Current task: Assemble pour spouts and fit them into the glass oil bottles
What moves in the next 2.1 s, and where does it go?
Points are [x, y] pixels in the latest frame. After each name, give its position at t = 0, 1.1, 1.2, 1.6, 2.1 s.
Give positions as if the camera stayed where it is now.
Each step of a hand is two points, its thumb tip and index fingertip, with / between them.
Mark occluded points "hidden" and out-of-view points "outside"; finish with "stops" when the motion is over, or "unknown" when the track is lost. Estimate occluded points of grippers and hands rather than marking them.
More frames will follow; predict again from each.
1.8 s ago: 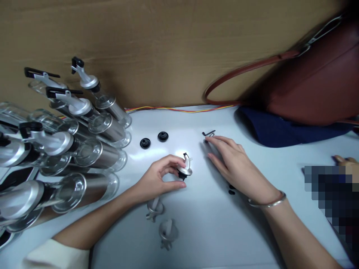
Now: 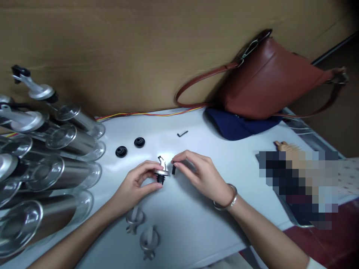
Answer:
silver pour spout with black stopper: [162, 171] [168, 183] [167, 182] [165, 177] [160, 175]
black spout lever: [174, 168] [167, 168] [167, 167] [165, 164] [161, 162]
left hand: [161, 185]/[162, 172] [165, 197]/[174, 186] [166, 196]/[174, 186] [163, 192]/[170, 180] [162, 188]/[163, 174]
right hand: [176, 163]/[173, 165] [171, 167]/[168, 168] [171, 167]/[168, 168] [169, 172]/[164, 162] [165, 180]/[163, 165]

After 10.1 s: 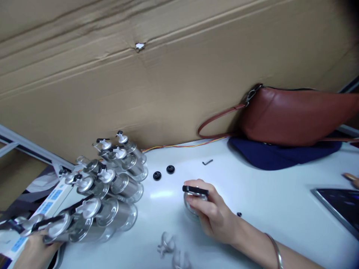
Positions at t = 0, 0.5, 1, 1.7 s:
silver pour spout with black stopper: [195, 196] [197, 197] [202, 202] [194, 203]
black spout lever: [195, 190] [196, 191] [201, 195] [190, 192]
glass oil bottle with steel sleeve: [193, 205] [197, 206] [198, 214] [200, 226]
right hand: [198, 200]/[185, 203] [196, 203]/[188, 204] [196, 207]/[190, 211] [185, 210]/[180, 199]

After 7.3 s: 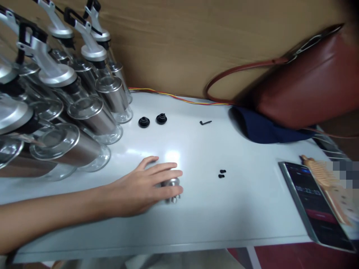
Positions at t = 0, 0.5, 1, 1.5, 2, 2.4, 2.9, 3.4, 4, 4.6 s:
silver pour spout body: [172, 187] [185, 176] [190, 183] [180, 170] [178, 170] [180, 167] stops
small black nozzle tip: [221, 176] [221, 176] [221, 176] [221, 176] [218, 169] [210, 174] [208, 173] [204, 153] [204, 157] [199, 156]
left hand: [160, 186]/[177, 191] [189, 189]/[189, 177] [195, 194]/[188, 188] [188, 175]/[183, 177] [183, 175]/[182, 177] [193, 172]/[187, 176] [197, 168]/[188, 174] [194, 170]/[187, 177] [194, 166]/[187, 176] [193, 173]/[185, 175]

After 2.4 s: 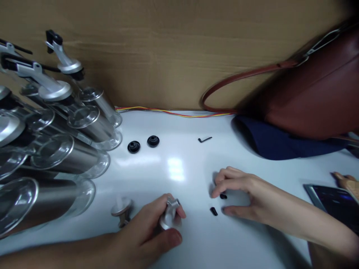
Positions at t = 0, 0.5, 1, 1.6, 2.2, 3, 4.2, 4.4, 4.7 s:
silver pour spout body: [171, 214] [171, 215] [171, 216] [171, 214] [173, 215] [173, 221] [175, 228] [175, 229] [172, 220]
small black nozzle tip: [214, 211] [210, 210] [199, 196] [198, 208] [193, 201] [189, 212] [190, 216] [191, 218] [185, 209]
left hand: [183, 231]/[181, 223] [187, 230]/[182, 223] [184, 232]/[181, 224] [184, 227]/[181, 225] [183, 235]/[178, 223] [187, 239]/[181, 225] [196, 250]/[177, 235] [195, 252]/[177, 236] [180, 237]/[177, 230]
right hand: [222, 209]/[216, 204] [213, 209]/[212, 212] [204, 197]/[196, 202] [200, 214]/[186, 212] [200, 204]/[182, 200] [193, 216]/[181, 211] [191, 212]/[175, 217] [192, 213]/[177, 219] [188, 207]/[178, 202]

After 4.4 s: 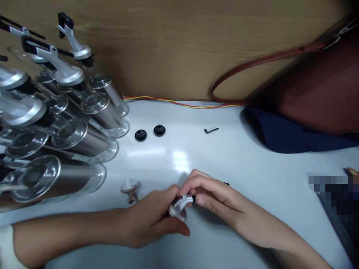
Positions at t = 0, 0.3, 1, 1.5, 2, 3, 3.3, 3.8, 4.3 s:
silver pour spout body: [179, 207] [177, 199] [204, 182] [230, 168] [206, 176] [197, 180] [196, 183] [192, 189] [191, 178]
small black nozzle tip: [194, 199] [190, 190] hidden hidden hidden hidden hidden hidden hidden
black ribbed rubber stopper: [159, 130] [159, 130] [175, 146] [189, 161] [181, 177] [182, 178] [182, 182] [182, 188] [188, 182]
left hand: [198, 225]/[180, 214] [185, 210]/[181, 209] [173, 143]/[172, 136] [181, 171]/[184, 164] [179, 182]/[173, 178] [184, 188]/[178, 176] [185, 192]/[179, 182] [188, 198]/[183, 190] [182, 187]/[186, 180]
right hand: [196, 194]/[181, 199] [192, 189]/[182, 185] [212, 171]/[212, 176] [245, 155]/[239, 160] [211, 170]/[207, 173] [199, 183]/[196, 180] [196, 187]/[196, 188] [193, 190]/[191, 194] [187, 190]/[180, 174]

